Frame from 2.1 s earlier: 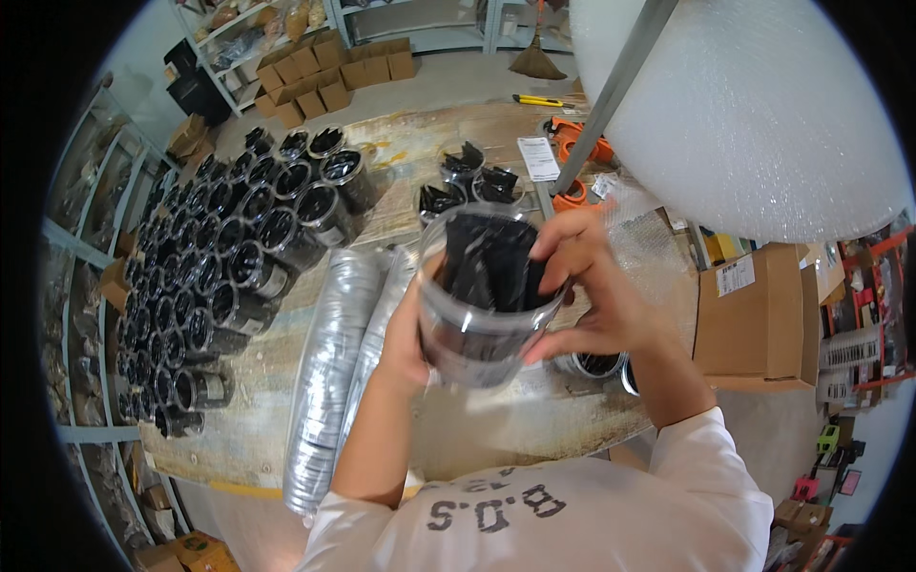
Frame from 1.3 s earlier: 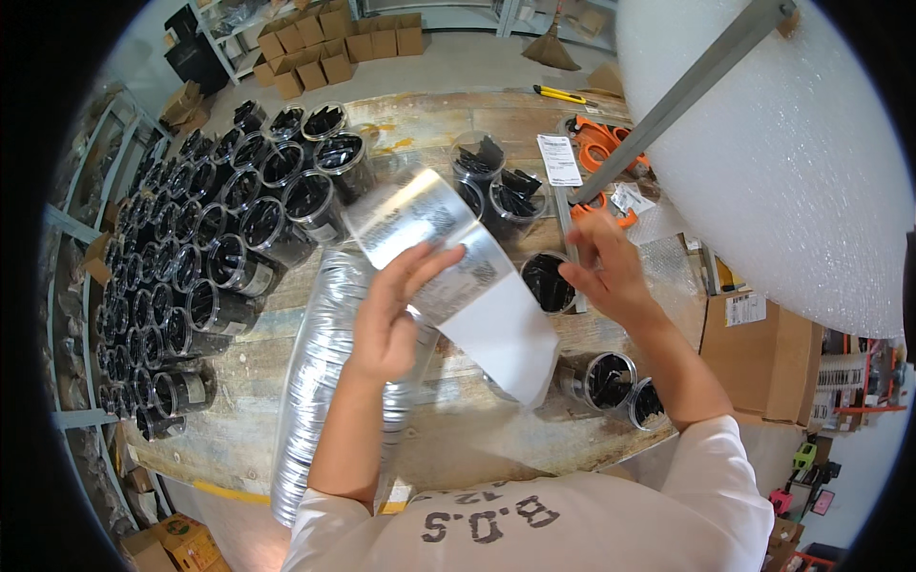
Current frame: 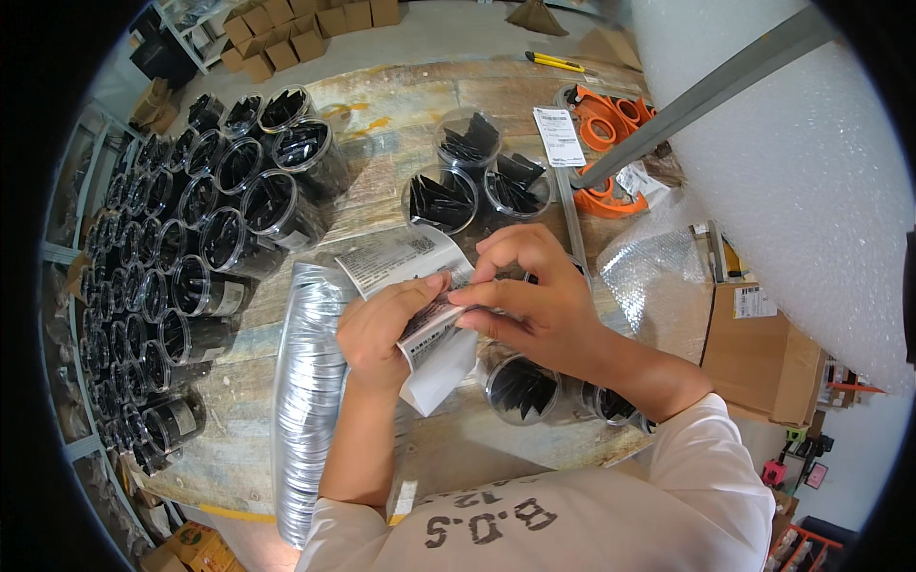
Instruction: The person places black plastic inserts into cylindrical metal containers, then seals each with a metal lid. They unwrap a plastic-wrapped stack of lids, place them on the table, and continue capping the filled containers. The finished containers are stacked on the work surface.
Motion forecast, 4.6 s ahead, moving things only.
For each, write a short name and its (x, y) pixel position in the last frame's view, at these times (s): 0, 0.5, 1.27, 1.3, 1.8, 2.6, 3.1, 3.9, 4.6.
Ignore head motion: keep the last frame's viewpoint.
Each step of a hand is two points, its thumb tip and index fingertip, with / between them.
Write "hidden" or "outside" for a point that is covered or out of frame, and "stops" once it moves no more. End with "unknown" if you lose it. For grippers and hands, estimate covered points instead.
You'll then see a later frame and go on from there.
clear jar with black packets: (515, 189) (509, 190) outside outside outside outside hidden hidden outside
white label backing strip: (419, 307) (416, 352) (311, 562) (317, 568) outside outside outside outside outside
printed silver label: (434, 323) (451, 426) hidden hidden hidden hidden hidden hidden outside
left hand: (441, 300)/(432, 282) (329, 342)/(370, 282) outside/(350, 547) outside/(357, 558) outside outside unknown
right hand: (467, 320)/(463, 299) (500, 228)/(518, 123) unknown

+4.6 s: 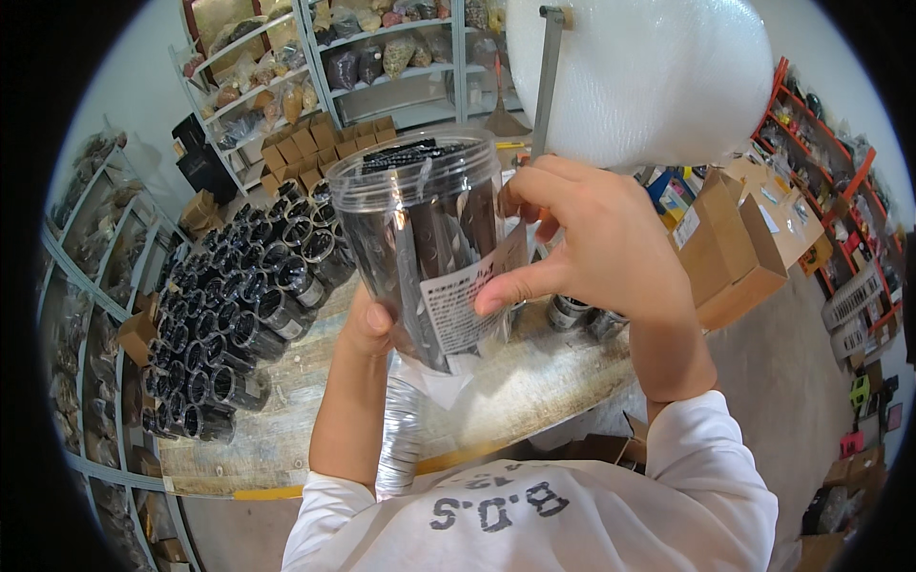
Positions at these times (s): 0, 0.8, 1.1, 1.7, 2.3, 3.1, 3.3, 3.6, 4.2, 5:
clear jar with black packets: (429, 250) (461, 225) (490, 291) (558, 326) stops
clear jar with black packets: (438, 216) (438, 216) (438, 216) (438, 216) (438, 216) (438, 216) (437, 229) (435, 191) (412, 237) (430, 260)
white label backing strip: (444, 383) (446, 302) (410, 293) (443, 257) (446, 270) (433, 273) (411, 279) (415, 289) hidden hidden
printed silver label: (474, 296) (463, 260) (488, 328) hidden hidden hidden hidden hidden hidden hidden
printed silver label: hidden hidden hidden hidden (439, 262) (427, 148) (400, 207) (412, 216) (502, 286) (477, 294)
left hand: (367, 316)/(432, 222) (432, 254)/(426, 221) (462, 289)/(470, 285) (418, 299)/(431, 242) (444, 256)/(415, 212) (381, 252)/(392, 262) (356, 261)/(383, 268) (394, 265)/(379, 252) (383, 279)/(409, 208) (392, 315)/(426, 234)
right hand: (489, 296)/(520, 207) (453, 208)/(490, 192) (475, 299)/(508, 279) (540, 341)/(561, 323) (449, 257)/(440, 228) (440, 203)/(428, 159) (448, 238)/(406, 204) (461, 205)/(397, 151) (494, 283)/(502, 212) (471, 308)/(495, 170)

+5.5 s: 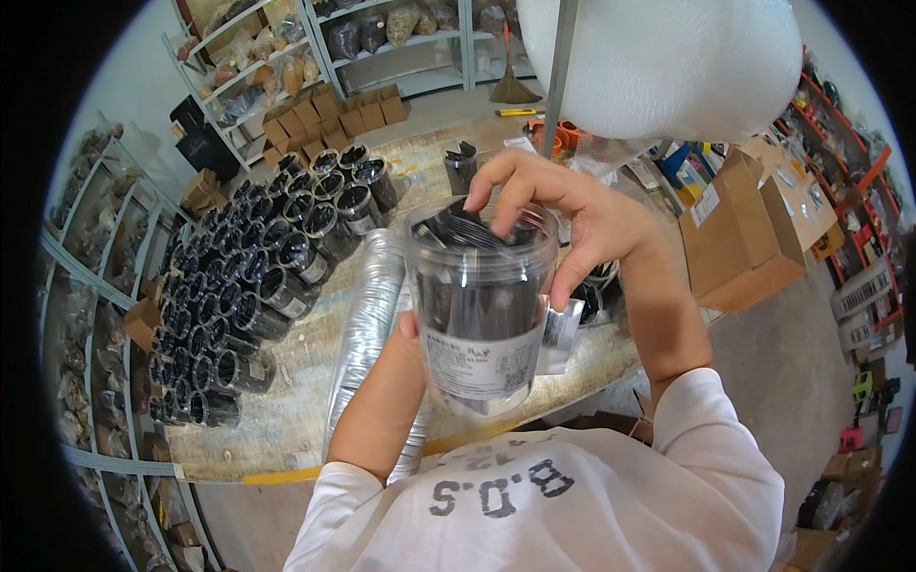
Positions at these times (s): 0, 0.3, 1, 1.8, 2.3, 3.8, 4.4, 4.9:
clear jar with black packets: (479, 307) (465, 333) (501, 316) (515, 298) stops
clear jar with black packets: (461, 167) (461, 167) (461, 167) (461, 167) (461, 167) (454, 181) (435, 228) (389, 242)
white label backing strip: (558, 336) (524, 393) (488, 360) (490, 358) (510, 395) hidden hidden hidden
printed silver label: (481, 360) (458, 377) (484, 346) hidden hidden hidden hidden hidden
printed silver label: hidden hidden hidden hidden (452, 324) (431, 145) (533, 170) (459, 380)
left hand: (407, 305)/(494, 246) (387, 336)/(461, 275) (424, 290)/(441, 288) (480, 331)/(475, 306) (420, 324)/(419, 317) (397, 294)/(451, 272) (398, 240)/(412, 179) (310, 339)/(369, 198)
right hand: (542, 306)/(496, 224) (518, 339)/(522, 279) (523, 353)/(533, 336) (484, 333)/(479, 311) (520, 408)/(524, 390) (449, 185)/(436, 139) (575, 205)/(566, 139) (479, 381)/(500, 331)

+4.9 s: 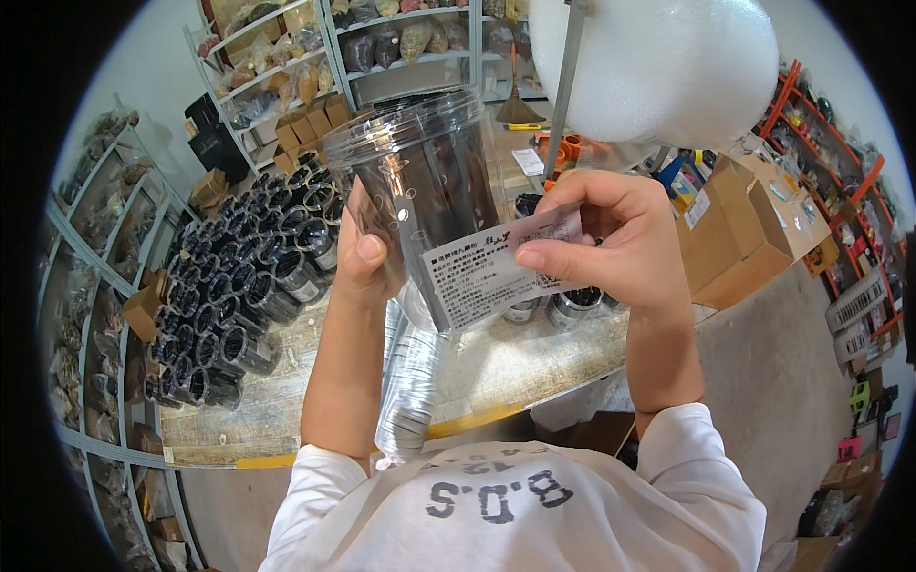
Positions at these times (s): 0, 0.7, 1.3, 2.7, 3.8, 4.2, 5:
clear jar with black packets: (426, 200) (454, 242) (504, 254) (537, 217) stops
printed silver label: (501, 267) (476, 282) (487, 290) hidden hidden hidden hidden
plastic-wrapped stack of metal lids: (409, 372) (409, 372) (409, 372) (448, 347) (463, 309) (456, 312) (437, 318)
left hand: (369, 241)/(422, 152) (400, 240)/(447, 170) (436, 249)/(425, 199) (384, 469)/(370, 445) (387, 421)/(386, 423) (367, 441)/(375, 451) (282, 482)/(307, 492)
right hand: (518, 266)/(535, 227) (516, 229)/(493, 180) (505, 227)/(486, 141) (446, 456)/(418, 441) (392, 429)/(370, 420) (375, 431)/(374, 425) (341, 440)/(325, 433)

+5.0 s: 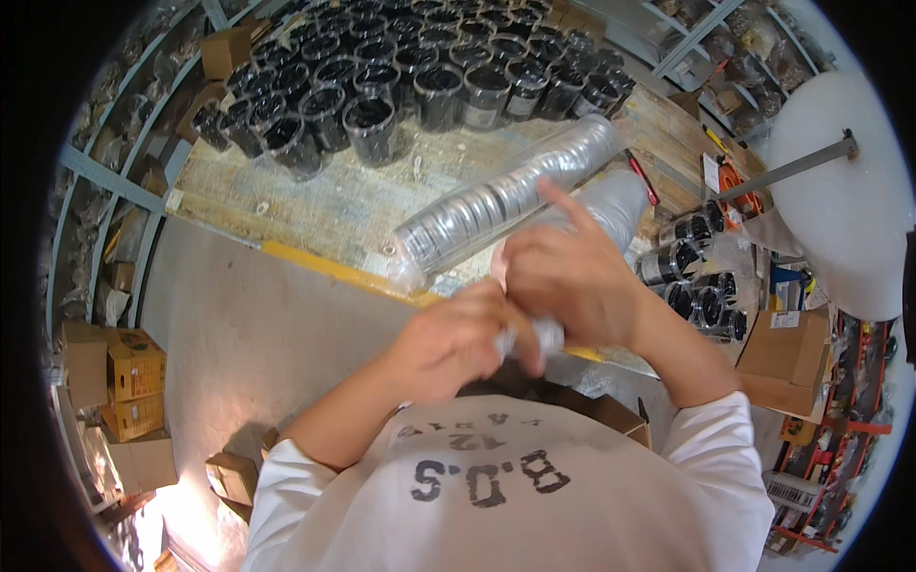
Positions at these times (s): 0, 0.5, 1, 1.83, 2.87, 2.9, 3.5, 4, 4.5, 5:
plastic-wrapped stack of metal lids: (504, 200) (504, 200) (504, 200) (525, 171) (682, 43) (669, 54) (669, 135) (665, 116) stops
plastic-wrapped stack of metal lids: (594, 236) (617, 211) (632, 202) (532, 268) (526, 243) (531, 239) (531, 238) (544, 221) (533, 207) (535, 217)
left hand: (508, 360)/(492, 373) (539, 324)/(513, 385) (640, 337)/(572, 384) (257, 265)/(352, 380) (311, 221)/(347, 255) (322, 209)/(359, 236) (263, 237)/(281, 273) (338, 188)/(365, 211) (250, 197)/(274, 190) (450, 261)/(462, 205)
right hand: (530, 315)/(523, 299) (579, 346)/(589, 309) (640, 331)/(659, 306) (454, 232)/(398, 200) (702, 66)/(721, 21) (688, 73)/(697, 25) (631, 181)/(609, 156) (624, 185)/(603, 158) (509, 238)/(492, 187) (519, 261)/(508, 197)

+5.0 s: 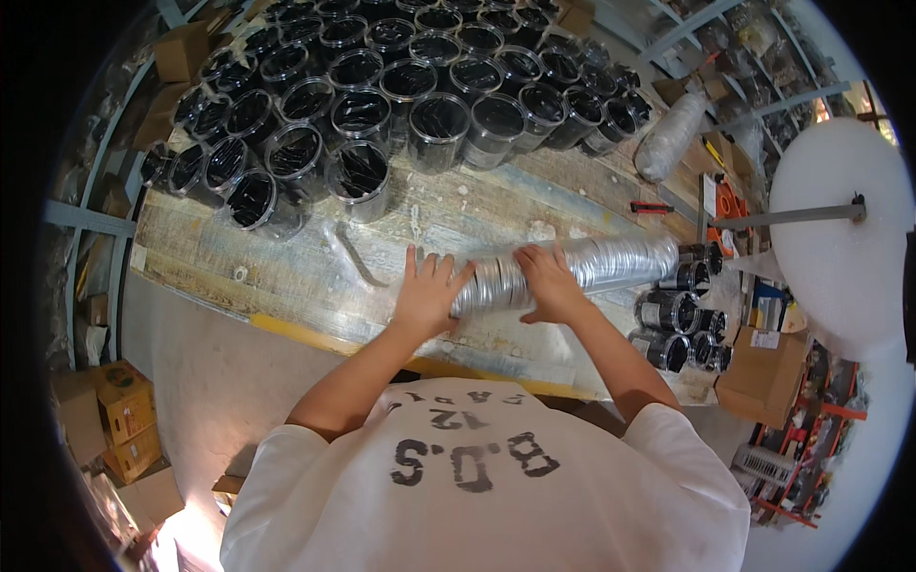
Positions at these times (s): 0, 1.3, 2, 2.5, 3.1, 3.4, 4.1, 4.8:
plastic-wrapped stack of metal lids: (544, 273) (491, 290) (481, 311) (497, 285) (488, 252) (488, 247) (506, 261) (550, 311)
left hand: (457, 322)/(468, 263) (489, 313)/(490, 301) (493, 318)/(493, 305) (533, 292)/(532, 284) (535, 293)/(526, 293) (483, 220)/(506, 225) (491, 267)/(493, 274) (459, 317)/(441, 298)
right hand: (526, 316)/(517, 251) (506, 304)/(486, 267) (477, 330)/(457, 313) (498, 299)/(472, 277) (493, 230)/(488, 210) (507, 244)/(510, 241) (507, 272)/(514, 273) (519, 291)/(517, 248)

